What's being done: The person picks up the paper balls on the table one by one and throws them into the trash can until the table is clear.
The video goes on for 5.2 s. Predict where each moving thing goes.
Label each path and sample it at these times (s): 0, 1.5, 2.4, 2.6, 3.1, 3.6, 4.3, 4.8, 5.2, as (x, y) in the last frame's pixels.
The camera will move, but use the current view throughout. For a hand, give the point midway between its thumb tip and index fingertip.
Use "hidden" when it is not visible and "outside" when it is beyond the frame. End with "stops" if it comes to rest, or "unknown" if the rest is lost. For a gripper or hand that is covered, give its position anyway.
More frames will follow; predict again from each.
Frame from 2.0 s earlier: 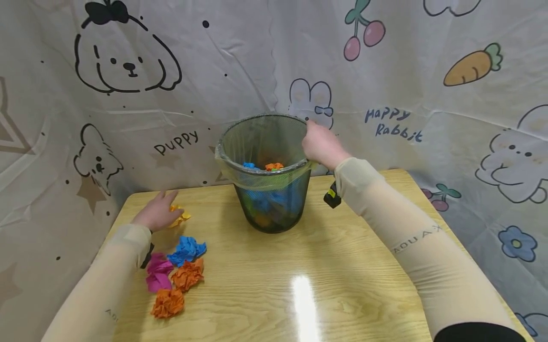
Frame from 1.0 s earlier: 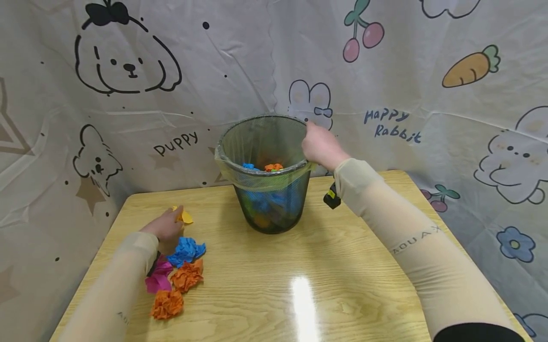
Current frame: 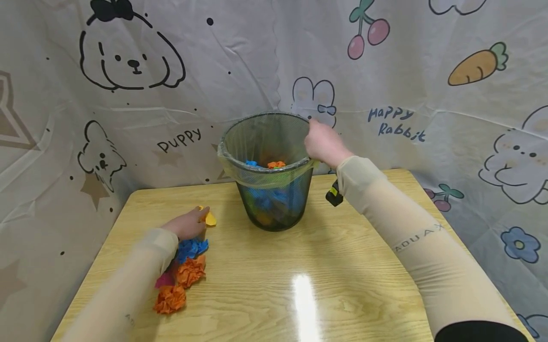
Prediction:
yellow crumpled paper ball: (208, 219) (265, 258) (272, 264) (273, 267) (275, 263) (277, 249) (283, 202) (278, 164) (267, 141)
left hand: (204, 214) (264, 255) (276, 263) (273, 265) (273, 258) (273, 250) (277, 212) (275, 175) (267, 151)

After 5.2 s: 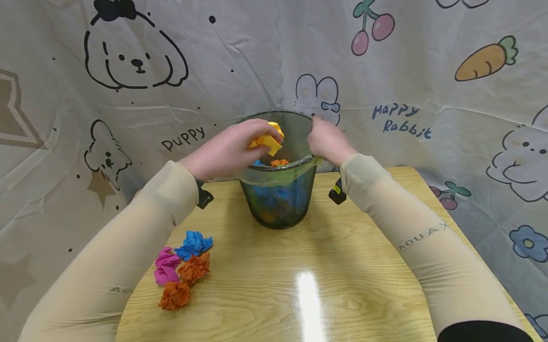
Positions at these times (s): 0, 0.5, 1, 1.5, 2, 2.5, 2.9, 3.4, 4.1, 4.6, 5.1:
yellow crumpled paper ball: (270, 140) (264, 140) (267, 162) stops
blue crumpled paper ball: (194, 245) (194, 245) (194, 245) (194, 245) (194, 245) (194, 245) (194, 245) (194, 245) (203, 241) stops
left hand: (269, 149) (264, 144) (269, 135) (259, 132) (233, 137) (210, 154) (211, 183) (208, 216) (206, 233) (208, 239) (205, 239)

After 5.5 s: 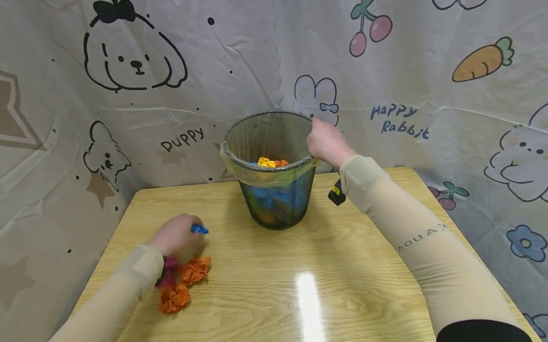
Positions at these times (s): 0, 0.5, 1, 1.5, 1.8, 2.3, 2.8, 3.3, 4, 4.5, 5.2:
blue crumpled paper ball: (199, 230) (191, 207) (188, 194) (183, 177) (183, 164) (200, 141) (234, 127) (258, 132) hidden hidden hidden
left hand: (201, 230) (197, 211) (194, 195) (189, 176) (190, 163) (206, 141) (238, 129) (260, 135) (267, 132) (244, 129) unknown

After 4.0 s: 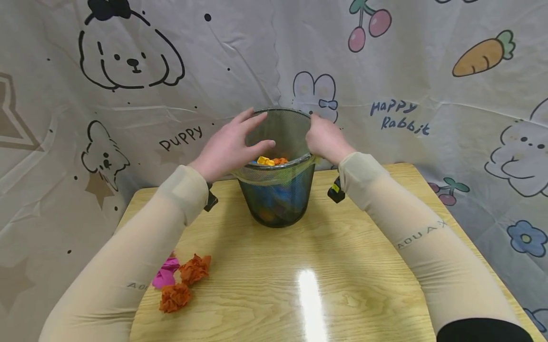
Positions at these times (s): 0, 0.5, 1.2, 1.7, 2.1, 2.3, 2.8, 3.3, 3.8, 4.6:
orange crumpled paper ball: (195, 269) (195, 269) (195, 269) (195, 269) (195, 269) (195, 269) (201, 267) (203, 266) (204, 264) (198, 240)
left hand: (265, 130) (242, 127) unknown

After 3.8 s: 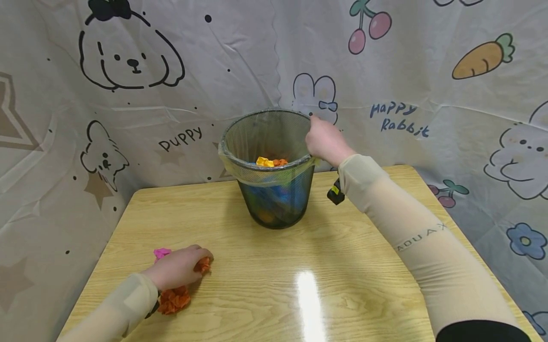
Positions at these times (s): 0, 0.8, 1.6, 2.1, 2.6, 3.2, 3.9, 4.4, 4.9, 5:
orange crumpled paper ball: (203, 265) (197, 241) (180, 208) (172, 188) (170, 172) (189, 145) (222, 127) (240, 123) (258, 135) (258, 135)
left hand: (206, 265) (200, 241) (186, 209) (179, 188) (176, 171) (195, 145) (227, 128) (242, 126) (260, 139) (261, 139)

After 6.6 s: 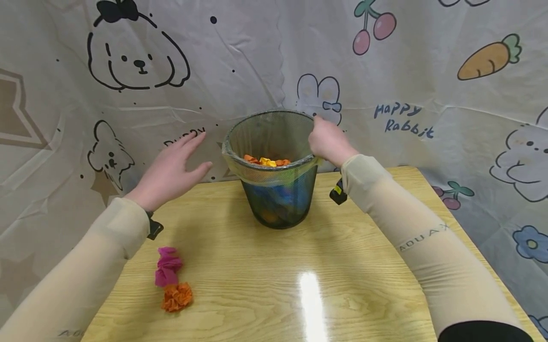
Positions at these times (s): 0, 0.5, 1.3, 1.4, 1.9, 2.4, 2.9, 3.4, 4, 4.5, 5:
pink crumpled paper ball: (168, 267) (168, 267) (168, 267) (168, 267) (170, 268) (174, 267) (174, 260) (172, 242) (170, 198) (180, 171) (196, 148)
left hand: (206, 148) (196, 186) (180, 244) (178, 249) (178, 264) (180, 266) (181, 260) (179, 241) (179, 198) (188, 170) (203, 147)

